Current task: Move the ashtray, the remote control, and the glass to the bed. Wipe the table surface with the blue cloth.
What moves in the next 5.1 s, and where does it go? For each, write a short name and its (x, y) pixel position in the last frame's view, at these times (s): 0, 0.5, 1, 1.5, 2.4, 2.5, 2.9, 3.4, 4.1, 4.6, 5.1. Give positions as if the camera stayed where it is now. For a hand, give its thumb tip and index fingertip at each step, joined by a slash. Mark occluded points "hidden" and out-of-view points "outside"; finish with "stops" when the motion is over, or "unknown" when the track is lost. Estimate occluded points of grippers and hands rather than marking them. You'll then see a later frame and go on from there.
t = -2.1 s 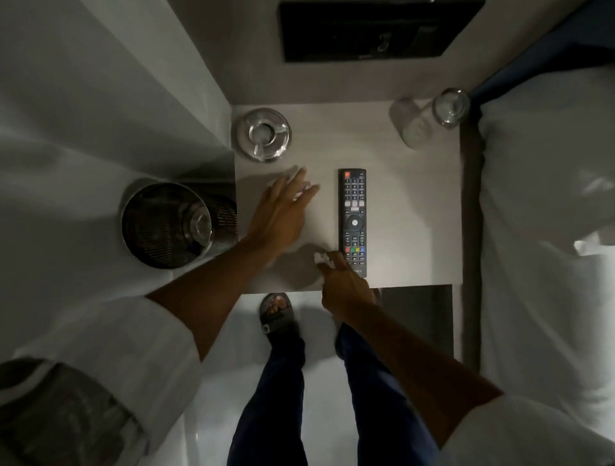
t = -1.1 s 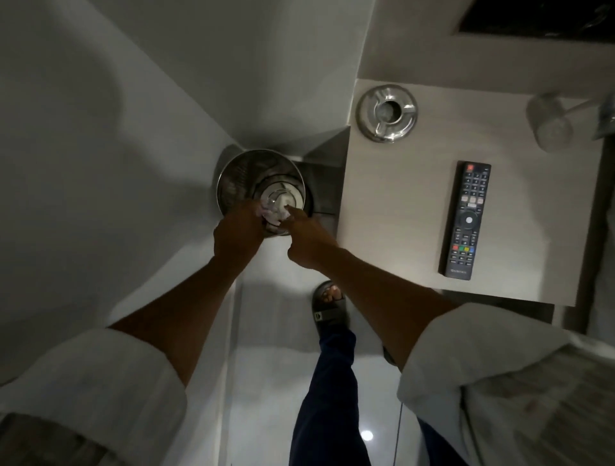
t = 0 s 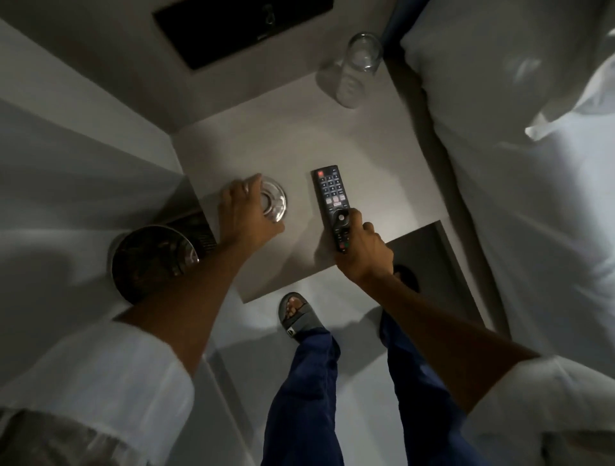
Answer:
round metal ashtray: (263, 201) (463, 245) outside outside outside outside outside outside hidden hidden hidden
black remote control: (337, 211) (521, 219) outside outside outside outside outside outside hidden hidden hidden
clear drinking glass: (358, 70) (358, 70) (358, 70) (358, 70) (418, 126) (462, 137) outside outside hidden hidden hidden
left hand: (283, 224)/(260, 181) (492, 278)/(457, 205) outside (518, 204)/(536, 174) (425, 112)/(408, 91) (466, 125)/(450, 99) outside outside (239, 430)/(203, 402) outside outside
right hand: (335, 254)/(350, 214) (534, 286)/(556, 205) outside outside (479, 132)/(472, 132) (525, 116)/(511, 114) outside outside (277, 406)/(263, 365) outside outside

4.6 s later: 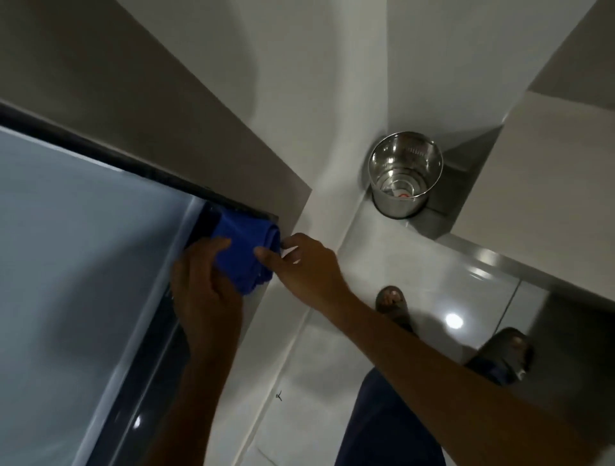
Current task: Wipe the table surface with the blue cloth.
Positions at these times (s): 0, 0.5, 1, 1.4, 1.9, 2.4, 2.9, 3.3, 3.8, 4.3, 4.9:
blue cloth: (245, 250) (318, 255) (587, 289) outside (605, 252) outside outside (600, 184) outside (529, 141) (516, 248)
left hand: (219, 265)/(218, 242) (299, 254)/(284, 235) (571, 284)/(563, 270) (523, 215)/(526, 198) (502, 212)/(503, 185) (502, 210)/(504, 184) (501, 212)/(501, 186) (507, 212)/(502, 186) (504, 214)/(501, 186) (478, 204)/(469, 183) (503, 247)/(490, 236)
right hand: (256, 251)/(277, 248) (327, 241)/(340, 245) (589, 287)/outside (575, 275)/(599, 253) (555, 252)/(584, 234) outside outside (571, 194)/(594, 173) outside (505, 155)/(519, 129) (534, 250)/(523, 244)

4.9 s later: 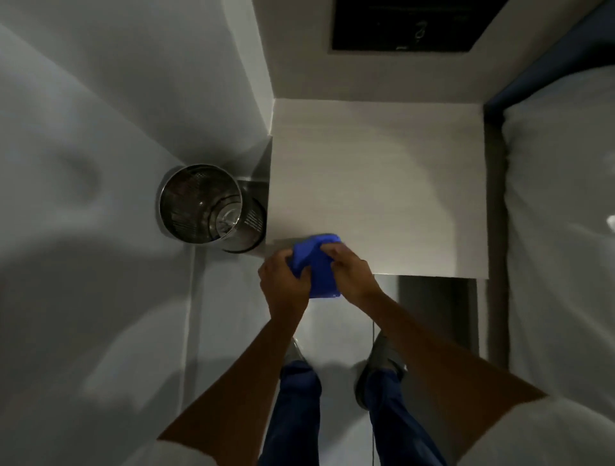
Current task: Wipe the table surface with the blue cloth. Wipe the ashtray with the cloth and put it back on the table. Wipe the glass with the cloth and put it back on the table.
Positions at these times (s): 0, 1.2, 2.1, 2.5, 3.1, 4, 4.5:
round metal ashtray: hidden outside (476, 293) (375, 238) (304, 151) (297, 136) (297, 136)
blue cloth: (316, 265) outside (544, 281) (440, 260) (365, 228) (596, 282) outside
left hand: (308, 266)/(295, 258) outside (460, 285)/(473, 263) (349, 239)/(344, 220) (289, 157)/(288, 153) (584, 262)/(569, 246) outside
right hand: (333, 260)/(322, 257) outside (519, 321)/(513, 258) (440, 298)/(423, 245) (376, 251)/(355, 212) (609, 278)/outside outside

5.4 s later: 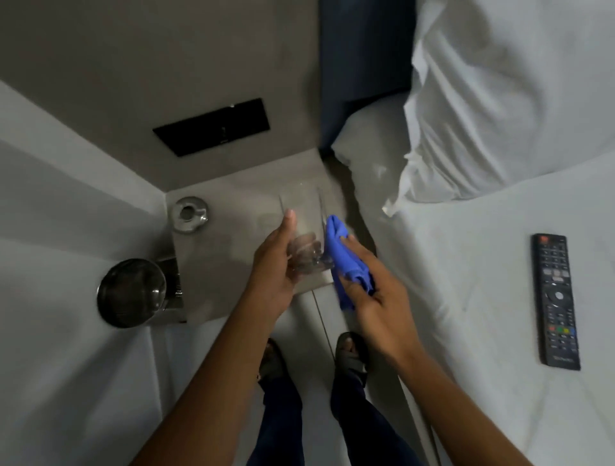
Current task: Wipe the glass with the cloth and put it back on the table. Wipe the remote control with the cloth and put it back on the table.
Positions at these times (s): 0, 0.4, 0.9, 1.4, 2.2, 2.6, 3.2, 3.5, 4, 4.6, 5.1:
black remote control: (556, 300) (556, 300) (556, 300) (556, 300) (556, 300) (556, 300) (556, 300) (556, 300) (533, 289) (390, 257) (246, 284)
clear drinking glass: (305, 231) (239, 249) (217, 248) (260, 216) (300, 160) stops
blue cloth: (347, 261) (252, 248) (230, 253) (310, 229) (357, 186) (348, 215) (443, 300) outside outside (408, 267) (318, 287)
left hand: (296, 213)/(309, 223) (240, 234)/(272, 237) (202, 231)/(251, 246) (262, 197)/(260, 214) (305, 164)/(297, 137) (332, 192)/(320, 188) (407, 302)/(415, 277) (553, 313)/(524, 291) (537, 305)/(524, 281) (374, 264)/(399, 254) (266, 278)/(266, 275)
right hand: (344, 279)/(342, 237) (254, 276)/(248, 230) (233, 286)/(224, 241) (312, 230)/(317, 205) (361, 180)/(362, 165) (353, 207)/(358, 201) (458, 296)/(454, 291) outside outside (423, 298)/(414, 268) (330, 276)/(322, 268)

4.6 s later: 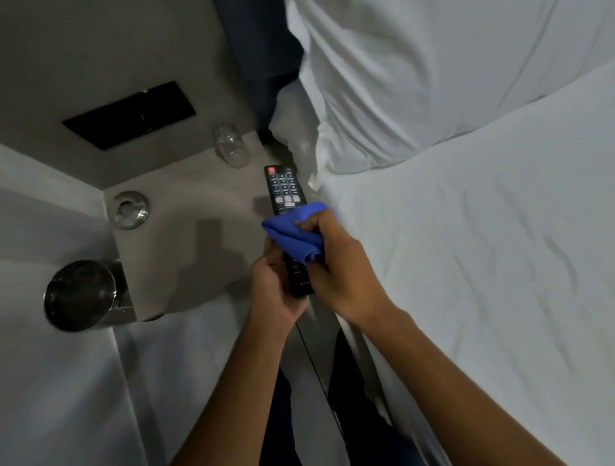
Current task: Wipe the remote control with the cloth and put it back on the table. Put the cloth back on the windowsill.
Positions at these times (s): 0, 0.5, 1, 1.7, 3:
black remote control: (289, 226) (154, 268) (102, 234) (176, 223) outside
blue cloth: (296, 232) (216, 262) (120, 228) (231, 226) outside
left hand: (283, 235)/(308, 223) (180, 261)/(189, 260) (119, 229)/(147, 220) (207, 234)/(194, 237) outside
right hand: (312, 260)/(303, 232) (227, 249)/(218, 242) (135, 245)/(118, 221) (234, 213)/(233, 208) outside

